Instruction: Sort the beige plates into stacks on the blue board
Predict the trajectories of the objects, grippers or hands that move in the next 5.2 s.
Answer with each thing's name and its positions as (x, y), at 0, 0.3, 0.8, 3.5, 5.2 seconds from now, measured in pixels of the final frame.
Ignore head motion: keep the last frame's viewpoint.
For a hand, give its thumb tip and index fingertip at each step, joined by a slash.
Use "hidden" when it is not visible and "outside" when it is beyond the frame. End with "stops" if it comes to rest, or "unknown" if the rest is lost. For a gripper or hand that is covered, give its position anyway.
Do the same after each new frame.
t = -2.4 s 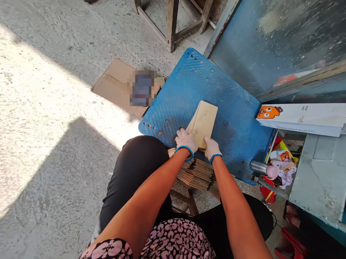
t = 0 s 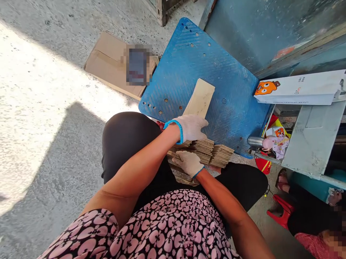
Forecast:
stack of beige plates: (183, 167) (180, 166) (178, 166) (208, 149) (186, 167)
left hand: (205, 140)/(206, 127) (204, 140)/(207, 127) (206, 136)/(207, 127) (215, 142)/(210, 139) (193, 148)/(197, 141)
right hand: (172, 159)/(176, 157) (172, 153)/(174, 151) (171, 153)/(174, 152) (213, 167)/(206, 164) (183, 173)/(184, 169)

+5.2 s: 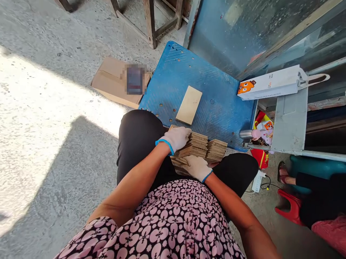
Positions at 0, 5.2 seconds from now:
beige rectangular plate: (189, 105) (208, 156)
left hand: (187, 140)/(190, 134) (201, 165)/(204, 159)
right hand: (181, 165)/(182, 163) (213, 164)/(213, 155)

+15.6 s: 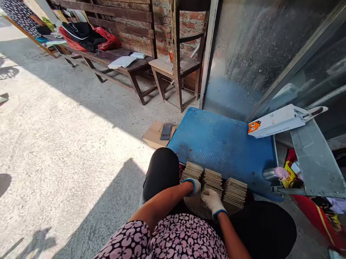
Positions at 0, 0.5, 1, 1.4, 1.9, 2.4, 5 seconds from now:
beige rectangular plate: hidden (196, 186) (204, 180) (213, 174) (215, 171) (206, 162) (200, 149)
right hand: (202, 197)/(201, 197) (204, 188)/(200, 185) (211, 181)/(207, 181) (219, 177)/(216, 181) (218, 179)/(216, 183) unknown

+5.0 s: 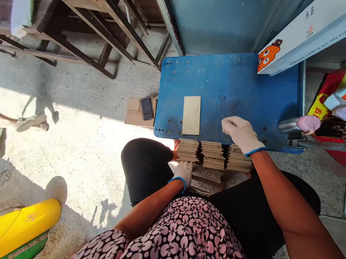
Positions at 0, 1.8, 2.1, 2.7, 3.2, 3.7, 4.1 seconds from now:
beige rectangular plate: hidden hidden hidden (193, 160) (207, 133) (210, 129) (193, 114)

